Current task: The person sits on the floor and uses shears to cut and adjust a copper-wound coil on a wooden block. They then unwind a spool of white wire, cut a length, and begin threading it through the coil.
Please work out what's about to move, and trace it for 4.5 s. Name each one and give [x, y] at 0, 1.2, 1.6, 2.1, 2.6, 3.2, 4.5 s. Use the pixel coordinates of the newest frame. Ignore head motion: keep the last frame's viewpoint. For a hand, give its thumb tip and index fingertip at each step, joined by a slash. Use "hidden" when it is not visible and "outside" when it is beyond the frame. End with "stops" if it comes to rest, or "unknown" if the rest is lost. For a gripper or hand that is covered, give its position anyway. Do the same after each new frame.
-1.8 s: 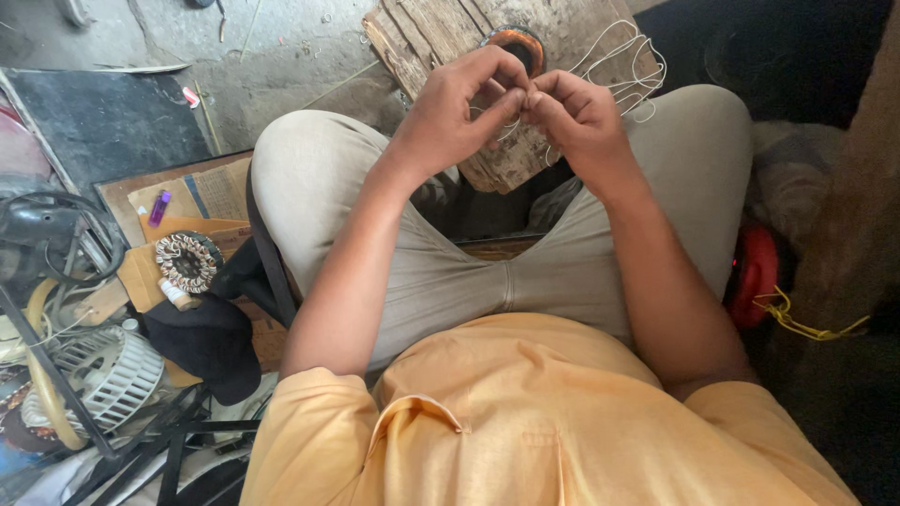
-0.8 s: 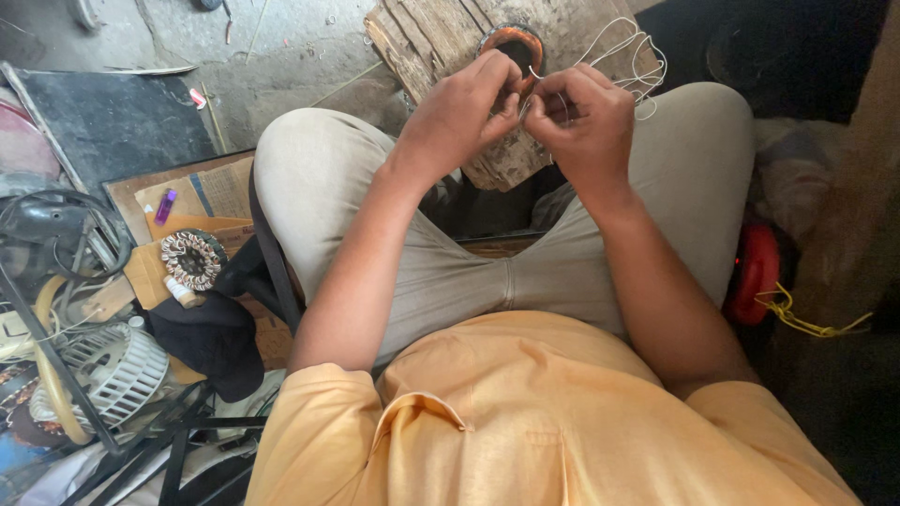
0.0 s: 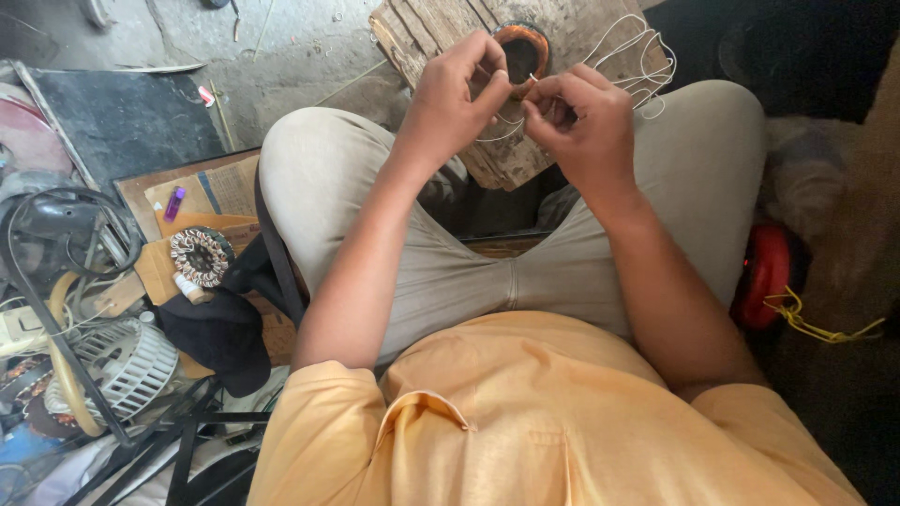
left hand: [504, 75]/[497, 74] [523, 86]/[488, 70] [524, 92]/[490, 73] [523, 93]/[493, 75] [522, 93]/[490, 74] [523, 84]/[488, 68] [522, 91]/[488, 72]

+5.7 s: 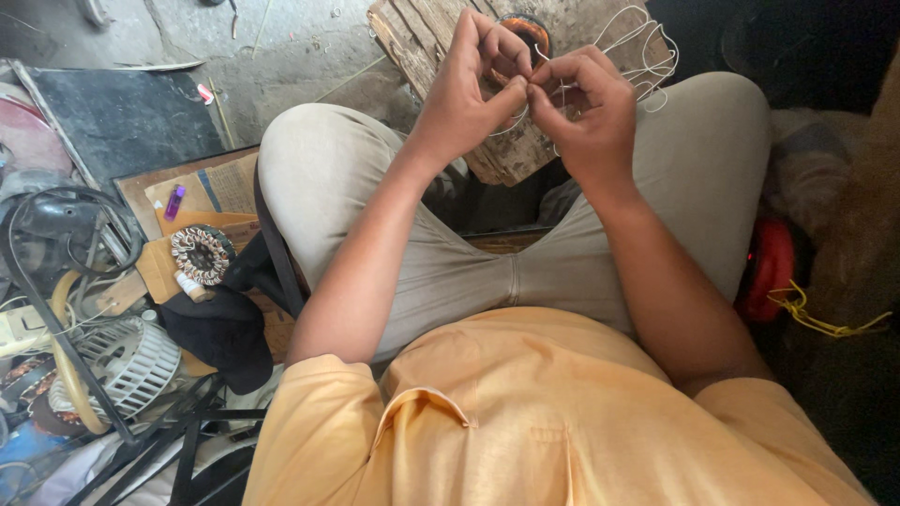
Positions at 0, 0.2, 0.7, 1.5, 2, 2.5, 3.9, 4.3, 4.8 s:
right hand: [531, 90]/[537, 80] [529, 90]/[540, 76] [530, 93]/[535, 78] [531, 102]/[531, 82] [530, 96]/[532, 83] [528, 95]/[533, 81] [545, 76]/[541, 67] [540, 85]/[538, 78] [547, 89]/[549, 83]

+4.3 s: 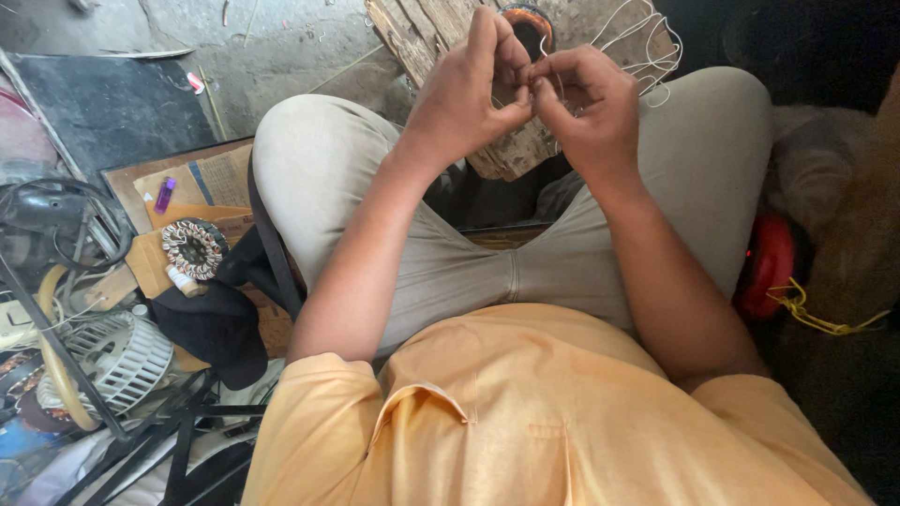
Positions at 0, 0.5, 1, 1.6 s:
right hand: [540, 81]/[539, 73] [547, 85]/[549, 79] [549, 79]/[552, 75] [550, 81]/[557, 76]

